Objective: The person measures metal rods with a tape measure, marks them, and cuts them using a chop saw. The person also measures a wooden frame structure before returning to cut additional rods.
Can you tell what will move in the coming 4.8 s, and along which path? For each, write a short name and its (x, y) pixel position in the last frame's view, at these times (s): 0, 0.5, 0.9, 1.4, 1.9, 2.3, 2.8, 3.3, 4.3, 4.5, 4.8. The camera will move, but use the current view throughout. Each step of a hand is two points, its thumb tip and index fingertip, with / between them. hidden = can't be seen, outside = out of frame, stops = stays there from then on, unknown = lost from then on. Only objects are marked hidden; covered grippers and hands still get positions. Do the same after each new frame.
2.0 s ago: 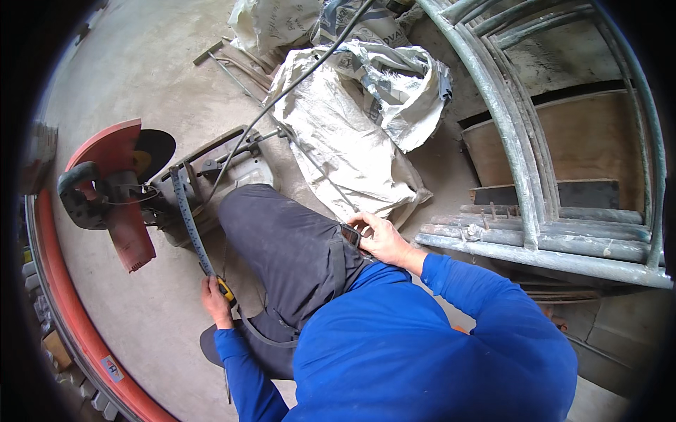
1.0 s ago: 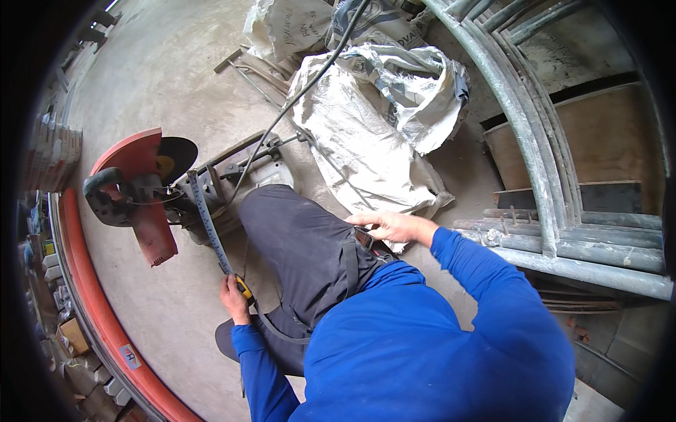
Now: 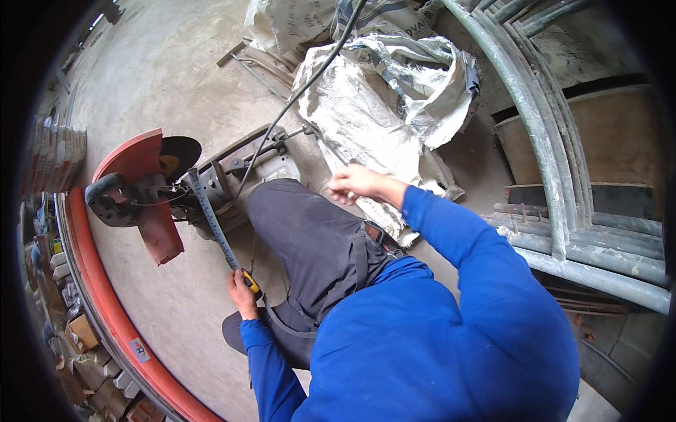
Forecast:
right hand: (330, 191)/(336, 196) (370, 250)/(376, 243) (374, 245)/(374, 238) (347, 227)/(347, 215) (349, 225)/(342, 211) (349, 229)/(341, 210) (356, 255)/(340, 208) (367, 252)/(368, 219) (390, 209)/(387, 194) unknown

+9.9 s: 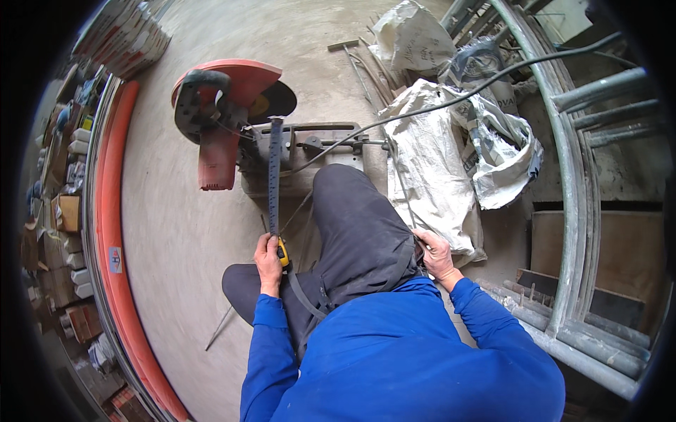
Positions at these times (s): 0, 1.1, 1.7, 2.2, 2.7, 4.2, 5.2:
yellow and black tape measure: (281, 251) (216, 341) (268, 345) (260, 336) (256, 270) (270, 268) (269, 268)
long thin steel rod: (290, 218) (290, 218) (290, 218) (290, 218) (290, 218) (258, 259) (259, 257)
left hand: (273, 237)/(277, 235) (195, 345)/(201, 336) (247, 348)/(254, 342) (241, 328)/(245, 327) (254, 272)/(255, 273) (269, 267)/(260, 263) (268, 265)/(261, 264)
right hand: (419, 241)/(414, 232) (309, 342)/(303, 332) (211, 293)/(203, 288) outside (273, 224)/(279, 233) (316, 198)/(317, 202) (291, 226)/(294, 224)

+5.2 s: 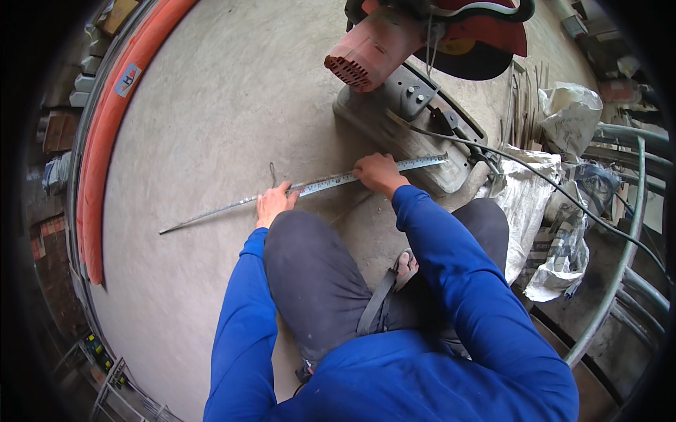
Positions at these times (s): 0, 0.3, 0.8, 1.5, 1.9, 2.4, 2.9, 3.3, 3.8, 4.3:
yellow and black tape measure: (293, 194) (292, 193) (291, 193) hidden hidden (289, 208) (278, 216) (303, 228) (332, 243) (332, 243)
long thin steel rod: (306, 184) (307, 184) (311, 184) (320, 181) (321, 181) (301, 185) (292, 190) (317, 181) (323, 186) (350, 190)
left hand: (297, 193)/(288, 186) (297, 193)/(288, 185) (297, 194)/(288, 186) (303, 231)/(301, 226) (306, 232)/(305, 219) (277, 206)/(276, 202) (273, 224)/(265, 212) (317, 241)/(321, 234) (264, 213)/(253, 214) (289, 250)/(287, 261)

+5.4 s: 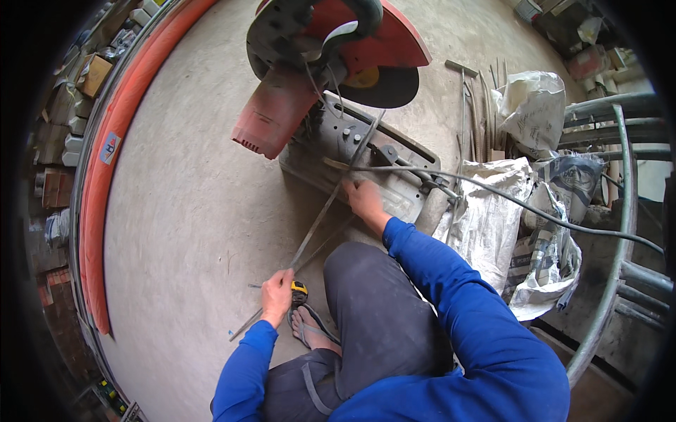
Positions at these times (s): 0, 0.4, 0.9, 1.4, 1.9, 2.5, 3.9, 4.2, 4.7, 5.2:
long thin steel rod: (335, 192) (350, 175) (361, 155) (349, 174) (350, 169) (351, 170) (334, 184) (335, 183) (329, 204) (335, 203)
red chop saw: (317, 90) (317, 90) (317, 90) (317, 90) (317, 90) (333, 93) (360, 115) (362, 119) (358, 121) (363, 117)
left hand: (290, 271)/(289, 274) (311, 240)/(309, 245) (321, 221)/(320, 227) (314, 240)/(318, 249) (314, 239)/(316, 252) (315, 234)/(315, 245) (308, 229)/(310, 242) (309, 230)/(309, 240) (316, 229)/(315, 237) (320, 229)/(318, 234)
right hand: (342, 182)/(351, 196) (362, 157)/(364, 174) (353, 192)/(352, 201) (340, 180)/(337, 189) (408, 21)/(401, 23) (357, 50)/(356, 39) (391, 111)/(404, 118) (402, 123)/(415, 128) (408, 125)/(428, 122) (414, 126)/(435, 120)

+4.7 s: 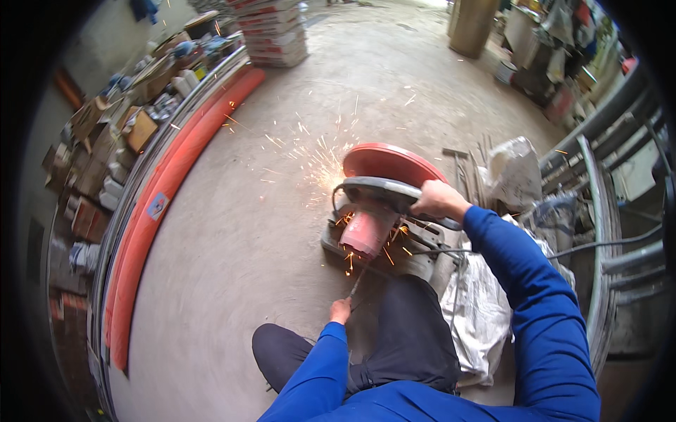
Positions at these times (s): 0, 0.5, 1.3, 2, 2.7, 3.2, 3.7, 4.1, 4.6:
long thin steel rod: (360, 276) (365, 275) (366, 273) (357, 283) (371, 255) (370, 259) (370, 262) (366, 269) (348, 283)
red chop saw: (382, 209) (386, 206) (386, 200) (380, 211) (353, 182) stops
left hand: (350, 296)/(348, 303) (353, 296)/(351, 301) (355, 292)/(354, 299) (350, 299)/(349, 307) (344, 308)/(337, 313) (350, 295)/(344, 299) (350, 300)/(343, 299) (347, 300)/(340, 300) (326, 314)/(317, 315)
right hand: (417, 210)/(430, 205) (420, 209)/(434, 203) (422, 207)/(433, 205) (413, 202)/(421, 191) (343, 146)/(337, 139) (338, 143)/(325, 136) (343, 152)/(334, 144) (330, 154)/(325, 147) (325, 161)/(325, 152)

